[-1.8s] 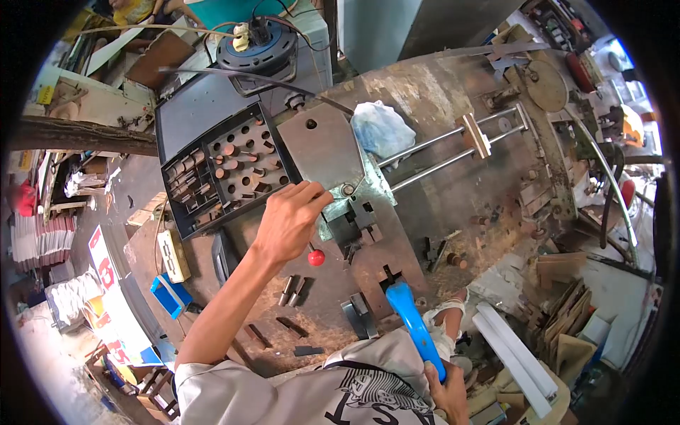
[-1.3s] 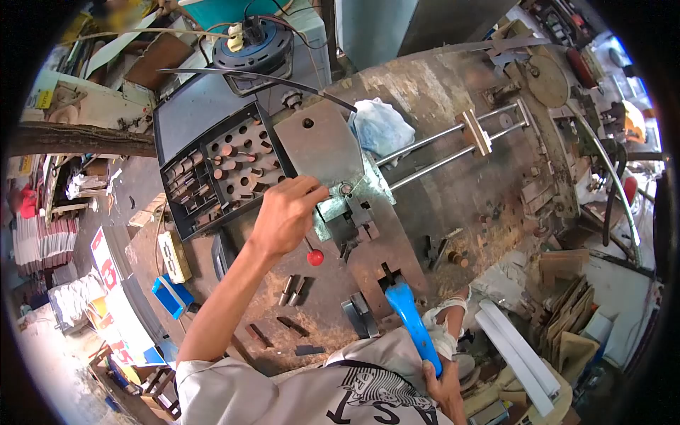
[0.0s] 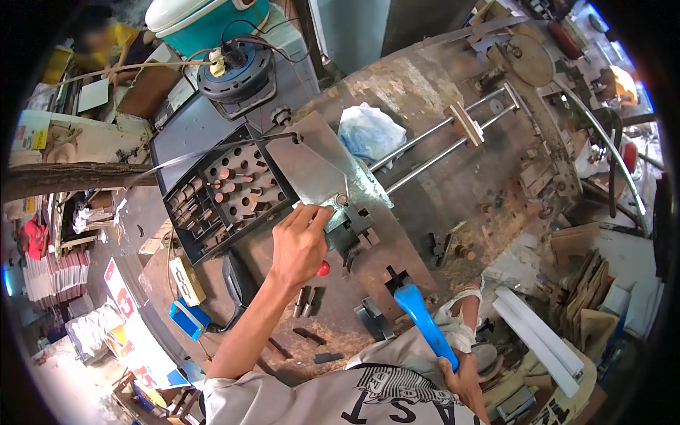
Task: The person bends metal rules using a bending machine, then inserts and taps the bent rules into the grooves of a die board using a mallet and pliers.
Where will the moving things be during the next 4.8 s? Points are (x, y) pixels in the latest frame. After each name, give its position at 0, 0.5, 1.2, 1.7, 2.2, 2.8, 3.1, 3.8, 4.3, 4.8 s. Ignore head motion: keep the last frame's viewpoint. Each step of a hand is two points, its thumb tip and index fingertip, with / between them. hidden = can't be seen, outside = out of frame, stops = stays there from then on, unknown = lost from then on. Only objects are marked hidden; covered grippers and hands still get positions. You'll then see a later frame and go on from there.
bent steel rule strip: (260, 138) (254, 151) (251, 175) (268, 134) (289, 116) (399, 218) (574, 392) outside outside outside
blue bender lever: (426, 324) (422, 324) (424, 326) (423, 324) (425, 324) (416, 312) (450, 340) (450, 340) hidden hidden
left hand: (316, 229)/(328, 212) (317, 219)/(325, 211) (313, 218)/(327, 208) (306, 209)/(322, 197) (308, 204)/(323, 193) (360, 318)/(379, 308) outside outside outside outside
right hand: (440, 360)/(449, 354) (436, 362)/(445, 363) (437, 362)/(443, 362) (437, 362)/(443, 362) (435, 362)/(442, 360) (440, 356)/(445, 355) outside/(533, 424) outside outside outside

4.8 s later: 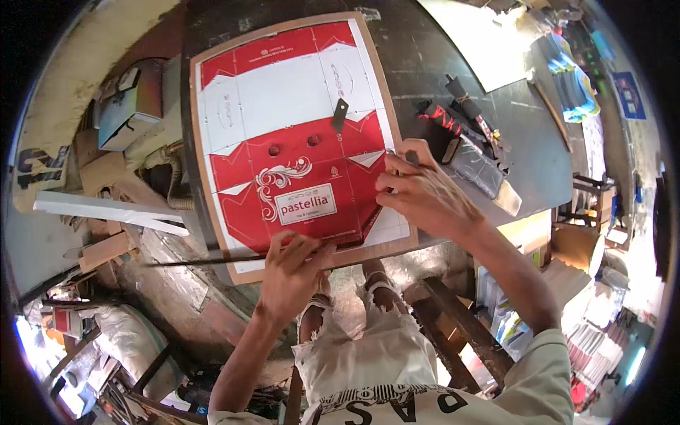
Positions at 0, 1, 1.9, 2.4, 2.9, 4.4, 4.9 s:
bent steel rule strip: (335, 249) (346, 260) (343, 254) (343, 256) (337, 258) outside outside
black-wrapped block mallet with pale tip: (483, 176) (422, 298) (465, 242) (488, 170) (424, 156) hidden hidden
left hand: (323, 268)/(327, 243) (319, 276)/(333, 248) (337, 193)/(345, 175) (335, 193)/(345, 174) (300, 274)/(296, 257) outside outside
right hand: (392, 208)/(383, 203) (427, 359)/(458, 332) (488, 309)/(469, 262) (476, 121)/(484, 122) (401, 212)/(388, 195) outside outside

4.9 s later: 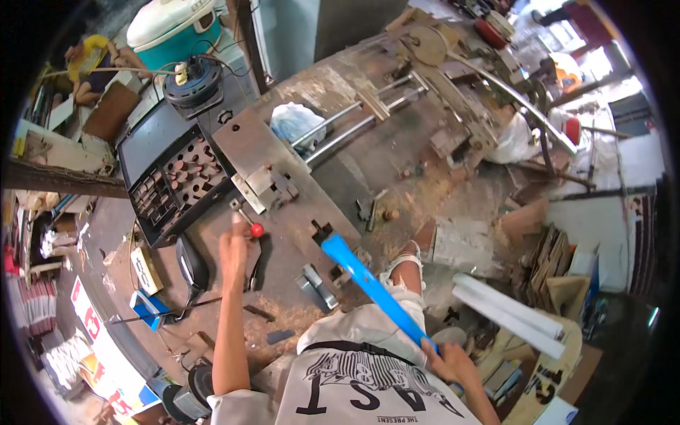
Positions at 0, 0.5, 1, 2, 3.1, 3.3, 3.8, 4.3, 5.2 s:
bent steel rule strip: (228, 296) (228, 296) (228, 296) (228, 296) (196, 224) (203, 196) (224, 165) (220, 154) (213, 142)
blue bender lever: (379, 294) (374, 288) (374, 288) (374, 288) (374, 286) (368, 279) (372, 288) (376, 295) (373, 297)
small lever with red ball knob: (256, 229) (218, 179) (225, 195) (245, 233) (256, 230) stops
cylindrical steel bending die: (268, 170) (268, 170) (269, 160) (284, 300) stops
slim steel bending die: (371, 215) (374, 205) (366, 173) (267, 169) stops
left hand: (235, 217)/(248, 230) (222, 177)/(217, 187) (239, 161)/(259, 155) (246, 211)/(242, 215) (229, 206)/(231, 189) (243, 198)/(251, 182) (240, 185)/(246, 175) (241, 177)/(244, 170) (240, 169)/(249, 164)
right hand: (426, 341)/(438, 354) (379, 193)/(387, 194) (361, 170)/(363, 171) (263, 163)/(278, 152) (380, 282)/(390, 287) (380, 298)/(388, 313) (378, 307)/(396, 318) (382, 318)/(393, 320) (379, 312)/(391, 309)

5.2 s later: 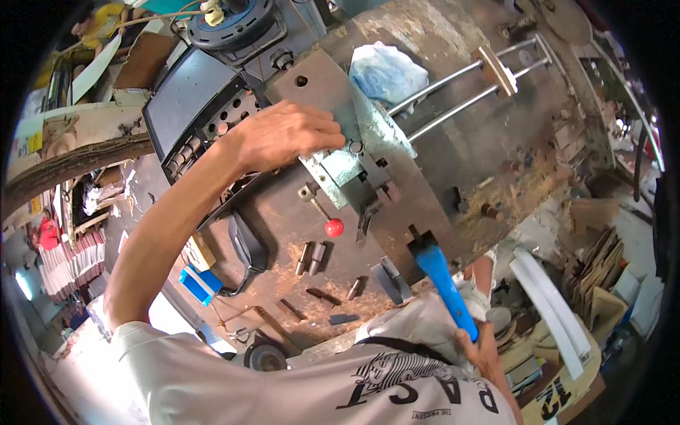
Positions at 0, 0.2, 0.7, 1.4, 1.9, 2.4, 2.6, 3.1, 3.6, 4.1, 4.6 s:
bent steel rule strip: (266, 101) (278, 117) outside outside outside (425, 422) (422, 422) (422, 422) (422, 422) (422, 421) outside
blue bender lever: (447, 292) (446, 290) (467, 293) stops
left hand: (312, 151)/(325, 143) (308, 169)/(325, 158) outside outside outside (428, 415)/(424, 419) (427, 415)/(423, 420) (428, 415)/(423, 419) (426, 418)/(423, 419) (426, 416)/(423, 418) (425, 422)/(425, 424)
right hand: (455, 332)/(465, 322) (456, 335)/(465, 333) (489, 420)/(493, 388) outside outside outside outside outside outside outside outside

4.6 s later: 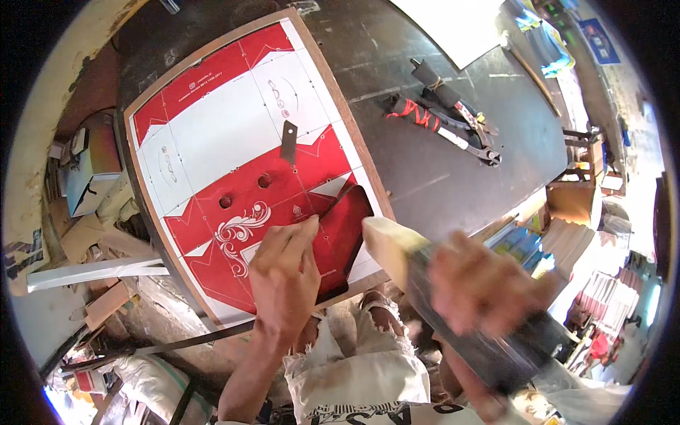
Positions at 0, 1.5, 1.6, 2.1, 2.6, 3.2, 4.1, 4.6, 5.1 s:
bent steel rule strip: (329, 293) (331, 295) (330, 297) (326, 307) outside hidden outside outside outside
black-wrapped block mallet with pale tip: (457, 303) (433, 167) stops
left hand: (318, 241)/(312, 217) (292, 248)/(295, 232) (291, 251)/(296, 236) (294, 264)/(298, 245) outside unknown
right hand: (501, 365)/(476, 342) (371, 204)/(377, 205) (372, 207)/(381, 210) (374, 216)/(382, 214) unknown

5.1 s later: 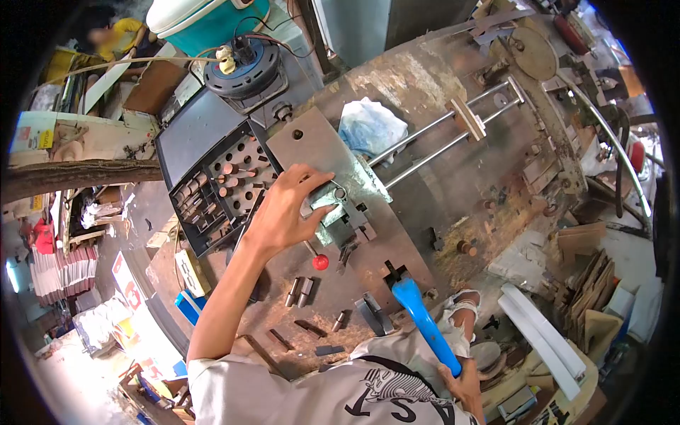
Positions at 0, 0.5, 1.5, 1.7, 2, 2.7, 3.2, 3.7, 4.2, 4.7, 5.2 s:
bent steel rule strip: (255, 206) (246, 213) (247, 171) (245, 170) (246, 170) outside outside outside outside outside outside
blue bender lever: (426, 325) (425, 323) (426, 324) (425, 323) (437, 344) outside outside hidden hidden hidden hidden
left hand: (326, 209)/(331, 174) (323, 209)/(332, 176) (315, 196)/(344, 176) (318, 198)/(345, 175) (300, 201)/(346, 171) outside outside outside outside outside outside
right hand: (437, 368)/(448, 363) (436, 364)/(451, 355) (438, 363)/(448, 353) (436, 363)/(446, 352) (439, 367)/(452, 357) outside outside outside outside outside outside

